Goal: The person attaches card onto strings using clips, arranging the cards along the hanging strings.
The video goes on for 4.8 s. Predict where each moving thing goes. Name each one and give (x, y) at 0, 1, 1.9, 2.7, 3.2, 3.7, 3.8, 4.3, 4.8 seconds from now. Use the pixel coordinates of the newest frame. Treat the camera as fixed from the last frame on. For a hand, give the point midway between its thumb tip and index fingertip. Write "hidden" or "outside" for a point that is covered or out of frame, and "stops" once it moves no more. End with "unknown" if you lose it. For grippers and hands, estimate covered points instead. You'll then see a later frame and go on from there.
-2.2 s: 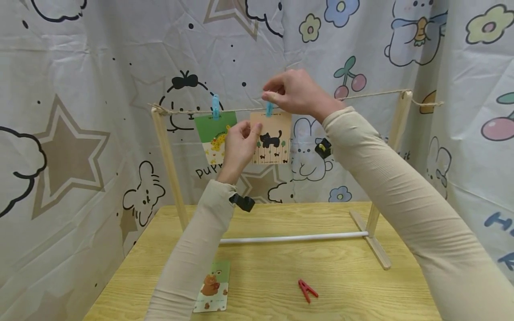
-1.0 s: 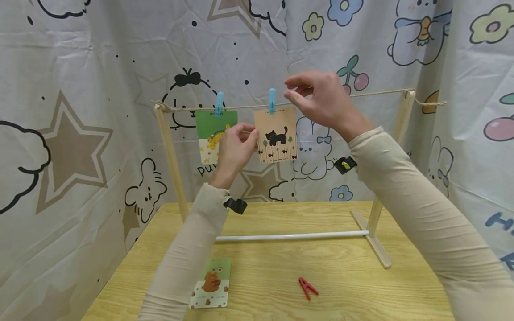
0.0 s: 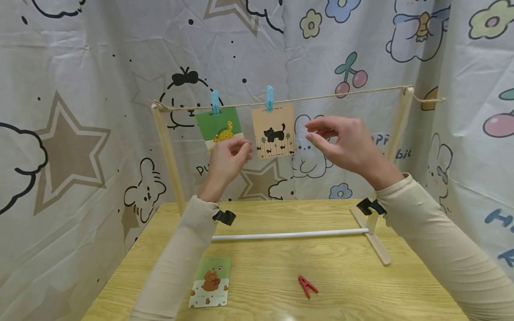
left hand: (251, 145) (246, 174) (233, 211) (227, 239) (223, 246) (220, 253) (220, 255) (219, 260) (219, 261)
right hand: (305, 134) (304, 170) (302, 209) (303, 242) (305, 258) (306, 271) (307, 272) (305, 281) (305, 284)

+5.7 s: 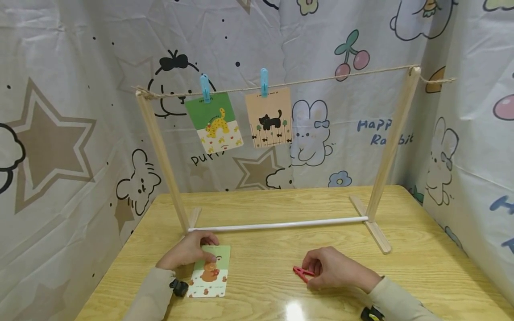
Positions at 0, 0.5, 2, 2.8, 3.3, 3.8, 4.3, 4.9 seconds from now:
green card with brown bear: (210, 271) (210, 266) (221, 254) (232, 247) (239, 242) (244, 238) (251, 234) (259, 230)
red clothespin: (303, 273) (302, 272) (303, 269) (304, 266) (306, 262) (308, 256) (311, 249) (316, 236)
left hand: (219, 249) (219, 242) (225, 229) (234, 224) (239, 223) (243, 220) (250, 215) (257, 212)
right hand: (304, 275) (305, 275) (306, 270) (307, 267) (308, 263) (310, 257) (313, 250) (318, 237)

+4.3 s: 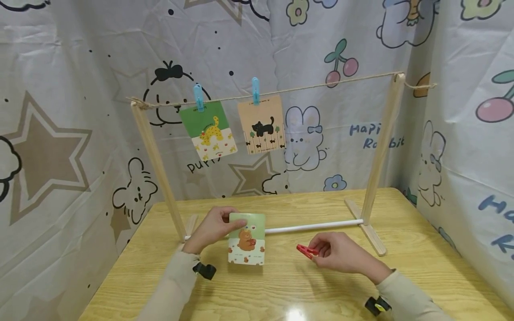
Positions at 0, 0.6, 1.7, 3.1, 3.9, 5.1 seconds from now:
green card with brown bear: (247, 239) (255, 234) (273, 223) (306, 203) (314, 184) (319, 158)
red clothespin: (307, 252) (311, 239) (328, 198) (344, 144) (350, 116) (340, 90)
left hand: (245, 220) (253, 217) (269, 206) (295, 188) (298, 171) (304, 146)
right hand: (309, 253) (314, 240) (331, 198) (349, 145) (357, 113) (345, 84)

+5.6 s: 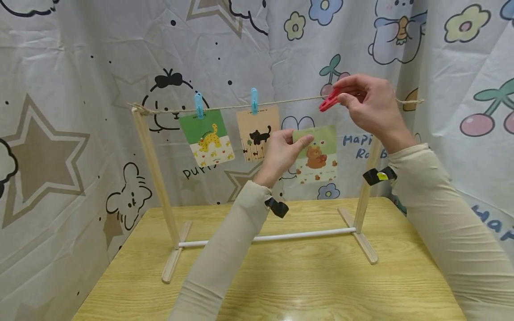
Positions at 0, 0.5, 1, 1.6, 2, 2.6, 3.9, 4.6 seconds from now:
green card with brown bear: (316, 155) (315, 147) (314, 145) (314, 141) (313, 141) (311, 137) (311, 134) (313, 131)
red clothespin: (330, 101) (326, 98) (322, 93) (320, 92) (319, 93) (317, 97) (315, 99) (314, 95)
left hand: (309, 142) (309, 134) (306, 132) (305, 129) (304, 128) (302, 125) (305, 124) (300, 134)
right hand: (333, 94) (333, 90) (328, 84) (326, 83) (323, 84) (320, 88) (313, 91) (317, 84)

